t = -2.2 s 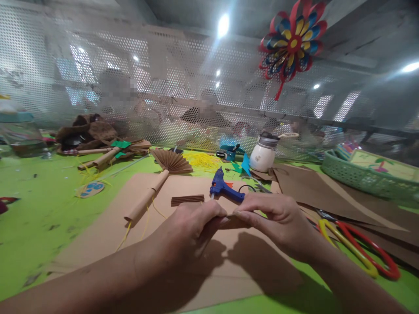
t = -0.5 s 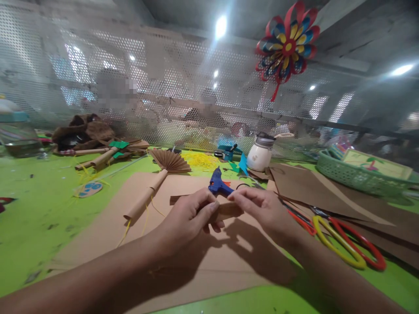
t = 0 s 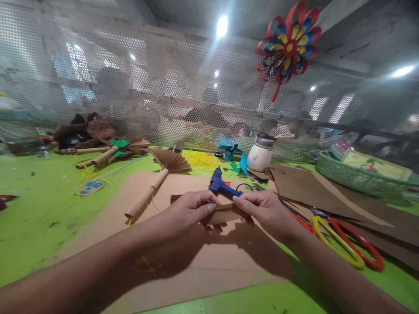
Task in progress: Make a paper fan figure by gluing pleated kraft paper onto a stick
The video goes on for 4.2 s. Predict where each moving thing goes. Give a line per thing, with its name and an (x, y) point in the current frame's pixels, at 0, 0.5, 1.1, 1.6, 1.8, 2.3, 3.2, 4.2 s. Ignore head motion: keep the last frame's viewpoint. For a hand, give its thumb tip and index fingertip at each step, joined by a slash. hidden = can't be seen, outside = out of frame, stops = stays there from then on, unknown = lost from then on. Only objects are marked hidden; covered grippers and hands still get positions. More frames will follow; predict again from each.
small pleated kraft paper piece: (225, 212) (223, 210) (222, 212) (222, 210) (222, 211) (223, 226) (232, 222) (220, 219)
left hand: (222, 207)/(221, 215) (217, 204)/(213, 208) (222, 206)/(219, 224) (218, 213)/(215, 226) (216, 211)/(214, 226) (219, 224)/(216, 240) (230, 230)/(235, 240) (223, 227)/(230, 222)
right hand: (234, 199)/(246, 222) (232, 198)/(240, 218) (233, 205)/(237, 218) (232, 203)/(244, 219) (230, 206)/(239, 221) (225, 221)/(233, 240) (233, 217)/(230, 223) (229, 221)/(228, 236)

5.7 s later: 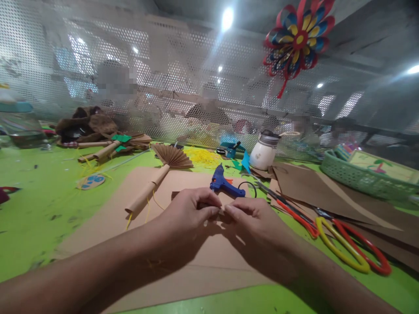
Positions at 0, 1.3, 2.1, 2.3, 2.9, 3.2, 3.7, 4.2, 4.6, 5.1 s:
small pleated kraft paper piece: (222, 213) (226, 214) (226, 215) (226, 217) (221, 219) (226, 225) (224, 230) (219, 229) (224, 217) (221, 222)
left hand: (219, 212)/(223, 213) (211, 224)/(215, 225) (217, 213)/(208, 224) (217, 216)/(210, 228) (224, 215)/(219, 227) (235, 226)/(233, 240) (231, 221)/(231, 221) (226, 209)/(226, 209) (222, 204)/(220, 207) (217, 217)/(220, 227)
right hand: (226, 210)/(223, 223) (237, 213)/(230, 221) (236, 212)/(233, 223) (238, 213)/(226, 218) (238, 215)/(226, 207) (233, 226)/(232, 229) (227, 224)/(227, 232) (220, 221)/(208, 232) (228, 219)/(236, 236) (227, 221)/(233, 236)

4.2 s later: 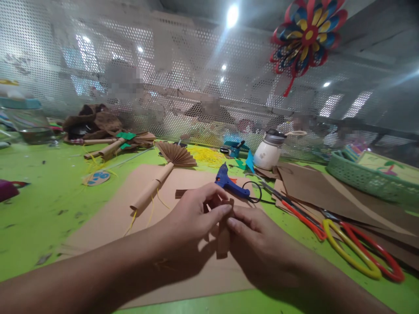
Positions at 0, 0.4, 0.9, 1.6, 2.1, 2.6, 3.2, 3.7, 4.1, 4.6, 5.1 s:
small pleated kraft paper piece: (224, 229) (229, 216) (226, 221) (229, 237) (228, 239) (230, 239) (232, 237) (228, 226) (228, 218) (230, 224) (229, 229)
left hand: (231, 208)/(231, 208) (227, 203)/(225, 206) (222, 216)/(224, 226) (227, 233)/(225, 244) (227, 233)/(222, 244) (215, 235)/(214, 243) (218, 231)/(218, 239) (227, 221)/(220, 242) (228, 217)/(218, 233) (223, 222)/(221, 232) (222, 229)/(223, 236)
right hand: (225, 220)/(213, 231) (233, 218)/(241, 236) (232, 220)/(238, 236) (234, 238)/(230, 244) (231, 239)/(237, 249) (242, 238)/(250, 249) (252, 237)/(257, 249) (243, 228)/(244, 239) (241, 221)/(236, 223) (240, 221)/(241, 229) (238, 230)/(240, 240)

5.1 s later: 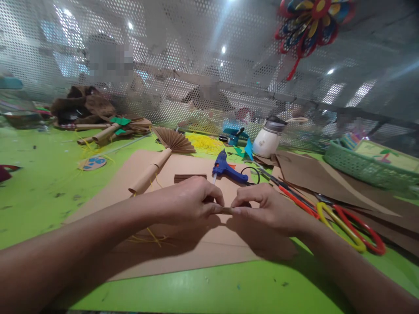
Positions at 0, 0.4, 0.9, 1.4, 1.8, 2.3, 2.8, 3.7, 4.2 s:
small pleated kraft paper piece: (227, 210) (227, 204) (231, 195) (238, 198) (241, 203) (227, 220) (226, 220) (227, 219) (230, 219)
left hand: (219, 210)/(220, 216) (222, 205)/(211, 211) (223, 199)/(221, 205) (227, 204)/(229, 207) (242, 213)/(235, 230) (227, 217)/(224, 227) (225, 214)/(221, 223) (217, 219)/(213, 227) (216, 215)/(213, 222)
right hand: (235, 211)/(237, 220) (237, 203)/(248, 211) (248, 190)/(256, 203) (250, 201)/(235, 189) (242, 208)/(239, 209) (231, 220)/(231, 226) (231, 218)/(227, 226) (235, 218)/(247, 230) (247, 223)/(251, 231)

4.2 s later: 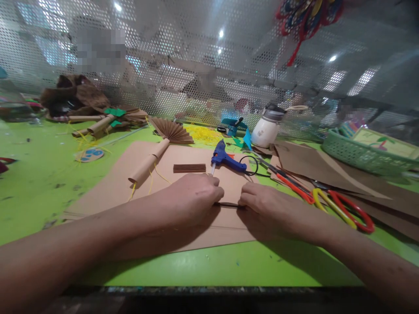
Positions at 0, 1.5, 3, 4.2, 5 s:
small pleated kraft paper piece: (228, 205) (223, 175) (229, 185) (224, 179) (227, 177)
left hand: (215, 201)/(211, 208) (222, 177)/(221, 191) (219, 201)/(225, 207) (225, 182)/(222, 194) (230, 166)/(228, 188)
right hand: (245, 208)/(248, 215) (238, 179)/(228, 164) (233, 182)/(237, 190) (243, 168)/(234, 173) (242, 171)/(238, 181)

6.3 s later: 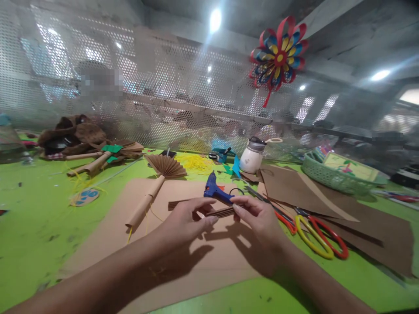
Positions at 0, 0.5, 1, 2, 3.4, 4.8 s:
small pleated kraft paper piece: (221, 213) (221, 217) (221, 215) (219, 219) (216, 225) (211, 219)
left hand: (216, 219)/(220, 205) (223, 223)/(220, 233) (222, 223)/(217, 233) (224, 225)/(220, 234) (224, 223)/(223, 232) (213, 205)/(211, 214)
right hand: (234, 207)/(230, 203) (229, 211)/(227, 203) (235, 203)/(231, 215) (230, 209)/(229, 225) (225, 220)/(228, 228) (223, 223)/(231, 235)

